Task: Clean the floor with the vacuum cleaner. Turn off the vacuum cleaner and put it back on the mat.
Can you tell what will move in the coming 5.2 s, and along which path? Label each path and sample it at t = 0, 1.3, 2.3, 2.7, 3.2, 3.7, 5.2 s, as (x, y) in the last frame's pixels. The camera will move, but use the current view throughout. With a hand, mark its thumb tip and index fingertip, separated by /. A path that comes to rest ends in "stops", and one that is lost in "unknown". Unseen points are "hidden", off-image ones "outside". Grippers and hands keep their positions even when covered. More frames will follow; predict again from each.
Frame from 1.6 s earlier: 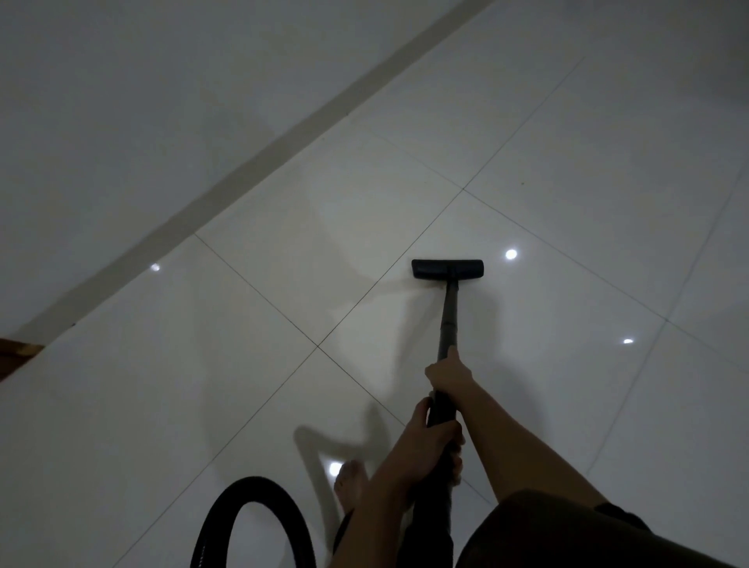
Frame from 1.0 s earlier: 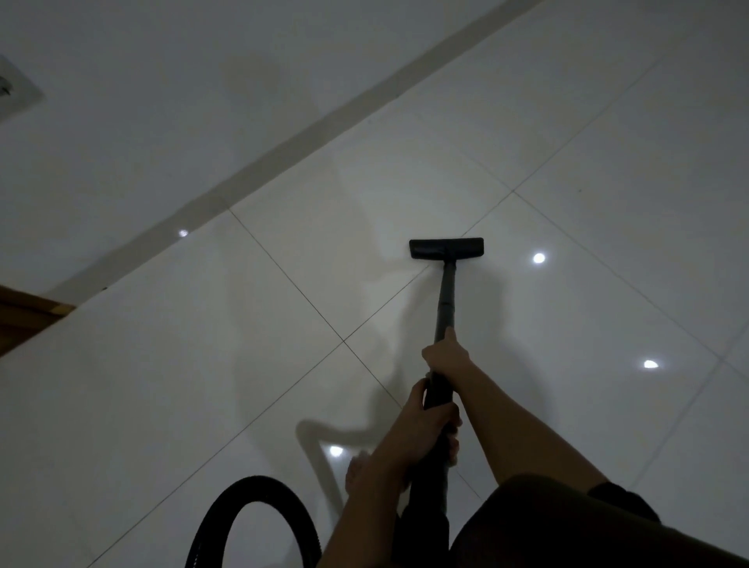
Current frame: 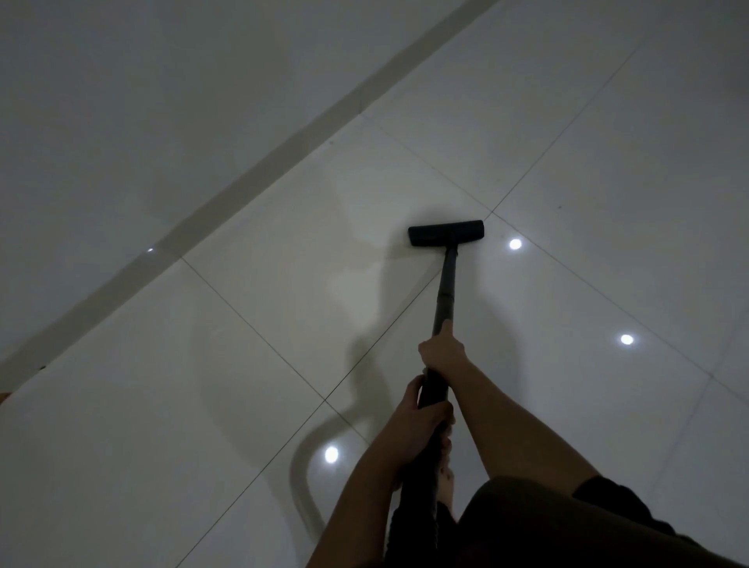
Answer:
black vacuum wand with hose and floor nozzle: (442, 324) (499, 335) (428, 281) (439, 296) (470, 352) (501, 342) (369, 397)
left hand: (453, 413)/(442, 377) (515, 425)/(499, 383) (438, 366)/(423, 328) (449, 385)/(438, 349) (477, 459)/(463, 409) (507, 439)/(489, 398) (284, 444)/(286, 426)
right hand: (426, 348)/(450, 320) (476, 361)/(500, 332) (414, 310)/(436, 283) (426, 326)/(447, 295) (450, 378)/(476, 346) (478, 364)/(502, 337) (327, 429)/(315, 408)

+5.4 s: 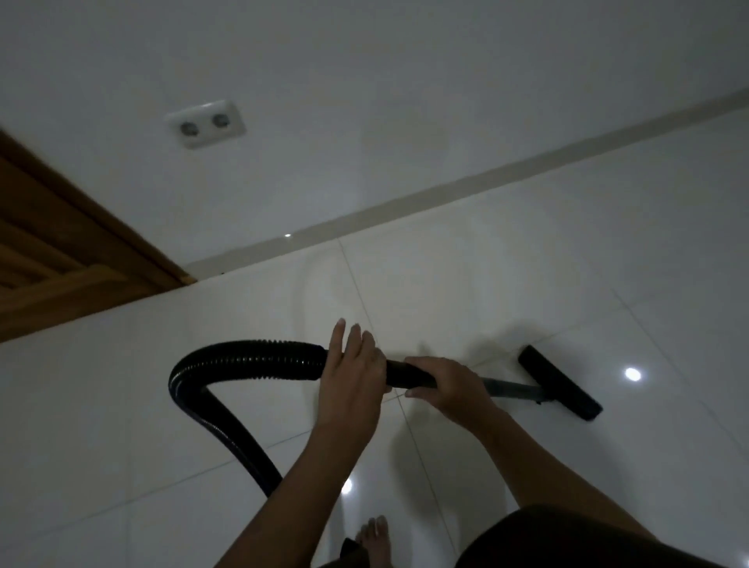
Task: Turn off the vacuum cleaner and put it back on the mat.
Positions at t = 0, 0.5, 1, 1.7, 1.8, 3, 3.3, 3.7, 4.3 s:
black vacuum wand with hose and floor nozzle: (454, 383) (370, 472) outside outside outside outside outside outside outside
left hand: (370, 407)/(358, 377) (303, 459)/(228, 451) outside outside outside outside outside outside outside
right hand: (404, 392)/(400, 371) (332, 473)/(326, 433) outside outside outside outside outside/(146, 562) outside outside

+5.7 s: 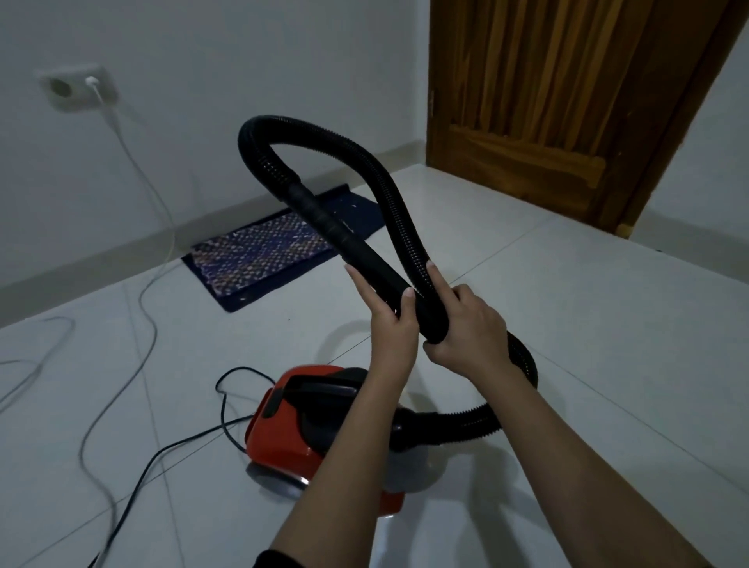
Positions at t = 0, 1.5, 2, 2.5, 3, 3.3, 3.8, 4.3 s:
black vacuum wand with hose and floor nozzle: (433, 324) (409, 352) (408, 355) (408, 356) (412, 356) (413, 354) (412, 348) (393, 347)
red and black vacuum cleaner canister: (328, 436) (328, 436) (328, 436) (328, 436) (328, 436) (328, 436) (325, 439) (306, 452)
left hand: (408, 288)/(348, 261) (258, 395)/(259, 395) (267, 403)/(263, 399) (266, 400)/(263, 397) (259, 396)/(263, 393) (281, 351)/(286, 342) (340, 399)/(335, 373) (336, 422)/(340, 393)
right hand: (428, 337)/(432, 258) (412, 366)/(395, 300) (409, 369)/(394, 305) (410, 371)/(395, 306) (415, 370)/(401, 304) (415, 367)/(402, 302) (413, 360)/(403, 290) (394, 362)/(376, 289)

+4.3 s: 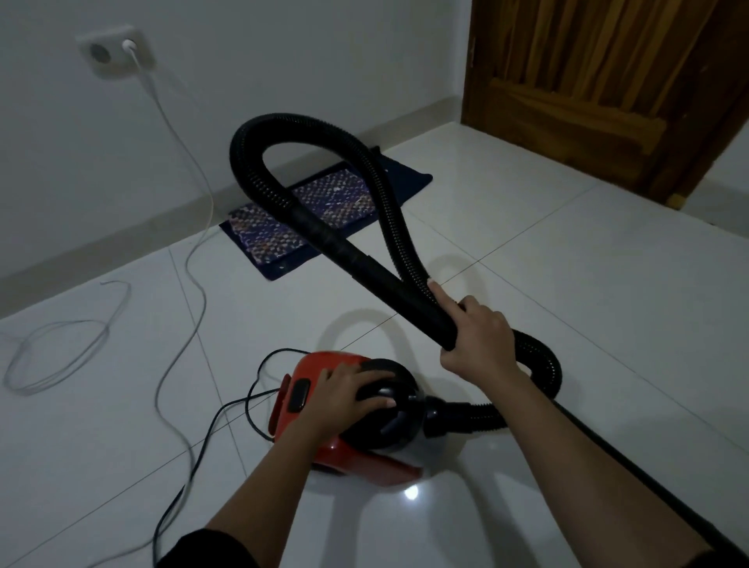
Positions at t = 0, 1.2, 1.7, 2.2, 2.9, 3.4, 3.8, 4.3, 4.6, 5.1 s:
black vacuum wand with hose and floor nozzle: (447, 333) outside outside (252, 19) (255, 35) (250, 44) (252, 45) (252, 32) (266, 19) (279, 8)
red and black vacuum cleaner canister: (357, 416) (218, 104) (248, 102) (269, 130) (278, 156) (266, 166) (263, 157) (263, 114) stops
left hand: (394, 397)/(393, 370) (236, 52)/(236, 50) (261, 73)/(258, 83) (270, 109)/(266, 115) (273, 142)/(268, 145) (264, 156)/(259, 154) (264, 150)/(261, 145) outside outside outside
right hand: (447, 347)/(432, 278) outside outside (251, 25)/outside (254, 43)/outside (243, 49)/(240, 19) (242, 48)/(246, 15) (249, 45)/(251, 10) (257, 31)/outside (272, 16)/outside

